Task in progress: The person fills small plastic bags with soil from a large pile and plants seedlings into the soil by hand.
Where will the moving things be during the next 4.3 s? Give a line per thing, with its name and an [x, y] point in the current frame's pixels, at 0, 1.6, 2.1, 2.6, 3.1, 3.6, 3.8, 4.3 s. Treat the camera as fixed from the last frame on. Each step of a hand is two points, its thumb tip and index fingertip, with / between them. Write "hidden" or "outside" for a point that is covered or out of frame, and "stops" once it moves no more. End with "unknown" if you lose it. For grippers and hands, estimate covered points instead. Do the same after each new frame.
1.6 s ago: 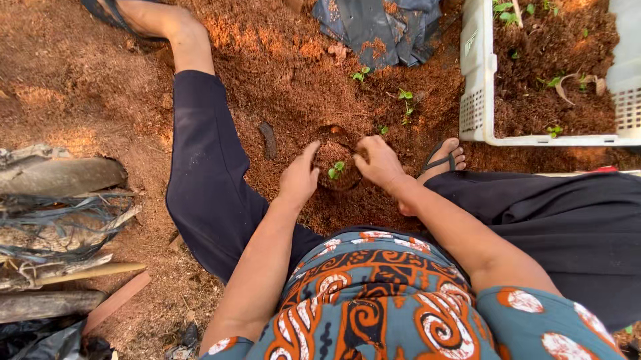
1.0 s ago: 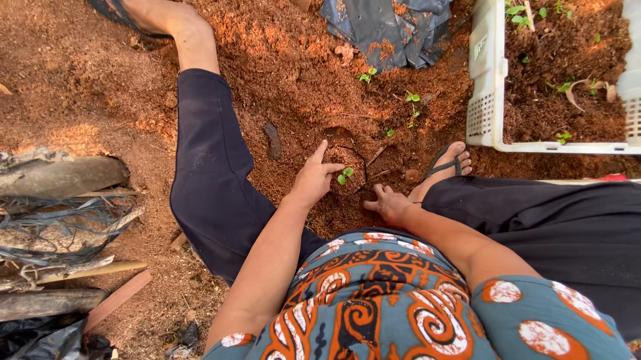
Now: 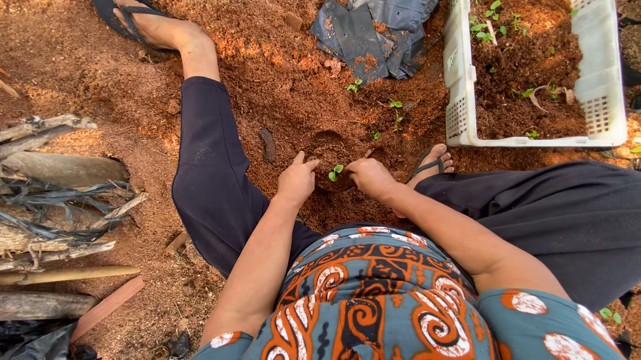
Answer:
black soil-filled bag with seedling: [335, 170] [640, 49] outside [569, 354] hidden hidden hidden hidden
black plastic planting bag: hidden hidden hidden hidden [427, 56] [409, 64] [408, 46] [310, 188]
left hand: [311, 175]/[319, 162] [401, 70]/[389, 81] [366, 143]/[362, 134] [347, 154]/[343, 151] [329, 151]/[325, 150] [330, 146]/[326, 124] [330, 135]/[325, 119] [296, 143]/[299, 138]
right hand: [350, 175]/[346, 171] outside/[640, 108] outside outside [622, 82]/[628, 74] [394, 81]/[401, 88] [392, 65]/[398, 62] [304, 175]/[312, 160]

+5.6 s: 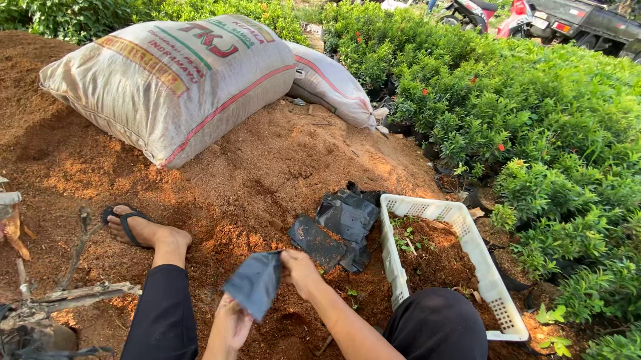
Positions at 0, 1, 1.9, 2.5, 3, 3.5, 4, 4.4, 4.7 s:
black plastic planting bag: [253, 283] [286, 323] [260, 297] [269, 297] [275, 293] [278, 297] [280, 307] [282, 306] [275, 306]
left hand: [239, 286]/[243, 281] [263, 345]/[270, 336] [248, 314]/[255, 309] [268, 313]/[270, 307] [273, 322]/[271, 319] [274, 318]/[273, 316] [275, 319]/[275, 313] [262, 333]/[265, 329] [263, 344]/[273, 332]
right hand: [280, 253]/[273, 264] [263, 322]/[259, 331] [265, 255]/[257, 248] [267, 309]/[262, 309] [239, 213]/[234, 193] [273, 266]/[265, 254] [268, 297]/[263, 294] [273, 321]/[277, 318] [298, 287]/[281, 273]

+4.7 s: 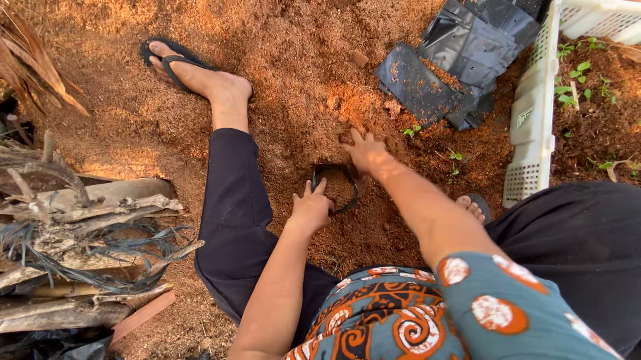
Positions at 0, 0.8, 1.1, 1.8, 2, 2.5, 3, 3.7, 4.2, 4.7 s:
left hand: [323, 223]/[333, 210] [330, 219]/[333, 209] [329, 219]/[331, 211] [331, 217]/[334, 206] [330, 217]/[331, 206] [346, 219]/[348, 194] [315, 209]/[325, 193] [339, 209]/[339, 187] [319, 190]/[312, 177] [311, 189]/[298, 180]
right hand: [364, 163]/[343, 142] [332, 198]/[329, 193] [319, 156]/[316, 157] [340, 179]/[334, 164] [329, 192]/[322, 177] [369, 188]/[353, 167] [367, 191]/[363, 171] [373, 194]/[363, 175] [369, 206]/[364, 194] [342, 169]/[328, 165]

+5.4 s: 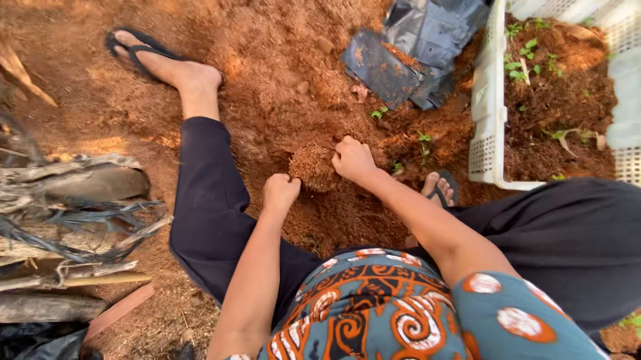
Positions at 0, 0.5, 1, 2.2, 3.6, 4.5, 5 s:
small green seedling: [379, 113] [383, 111] [393, 108] [321, 160] [313, 175] [312, 174] [316, 167]
left hand: [295, 182]/[290, 189] [296, 182]/[289, 189] [298, 174]/[293, 174] [322, 181]/[312, 159] [313, 180]/[316, 166] [315, 175]/[315, 158] [319, 178]/[310, 155]
right hand: [338, 155]/[342, 157] [382, 123]/[391, 125] [387, 126]/[394, 120] [332, 165]/[332, 158] [353, 174]/[351, 170] [340, 179]/[328, 171] [333, 170]/[333, 161]

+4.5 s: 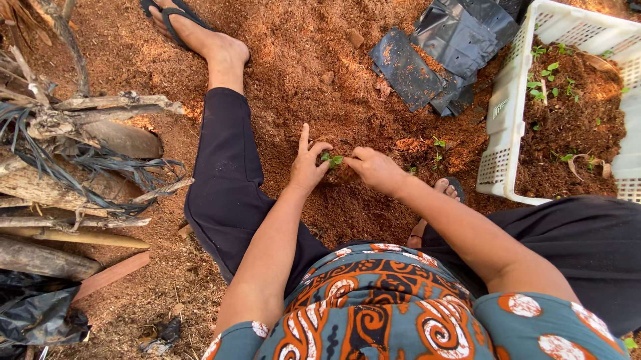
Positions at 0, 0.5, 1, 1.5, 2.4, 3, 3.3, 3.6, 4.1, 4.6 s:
black plastic planting bag: [333, 163] [332, 160] [332, 159] [332, 164] [331, 158] [400, 114] outside outside outside [584, 330]
small green seedling: [332, 160] [336, 153] [333, 159] [333, 159] [333, 160] [416, 113] outside outside outside [610, 335]
left hand: [328, 164]/[332, 147] [334, 167]/[328, 144] [311, 164]/[316, 134] [311, 166]/[327, 142] [308, 163]/[306, 139] [320, 150]/[319, 155] [332, 165]/[329, 162] [331, 177]/[328, 173] [325, 176]/[323, 173] [322, 180]/[321, 176]
right hand: [355, 170]/[344, 161] [348, 161]/[350, 152] [347, 146]/[347, 143] [366, 208]/[362, 195] [355, 159]/[357, 161] [435, 129]/[436, 141] outside outside outside outside

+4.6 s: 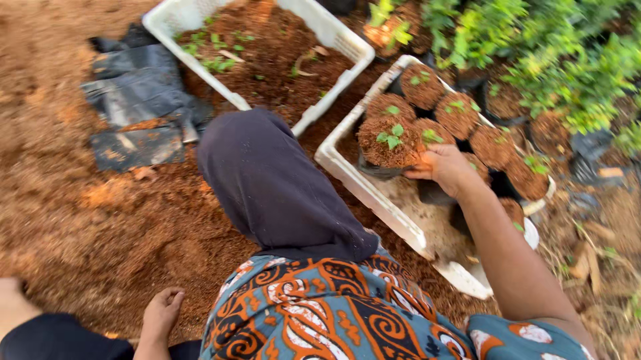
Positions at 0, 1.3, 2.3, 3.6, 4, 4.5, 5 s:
flat black plastic bag dusted with soil: [138, 147] [138, 147] [123, 171] [101, 202] stops
black plastic planting bag: [135, 98] [135, 98] [135, 98] [140, 111] [146, 235] [160, 281] [156, 260]
left hand: [185, 290]/[184, 288] [195, 286]/[190, 284] [176, 287]/[170, 284] [168, 282]/[166, 278] [116, 275]/[121, 268] [99, 287]/[110, 289] [100, 285]/[101, 285]
right hand: [424, 162]/[419, 164] [196, 99]/[201, 96] [168, 160]/[155, 159] [138, 101]/[140, 98] [132, 224]/[137, 223] [118, 274]/[127, 268] [126, 223]/[141, 223]

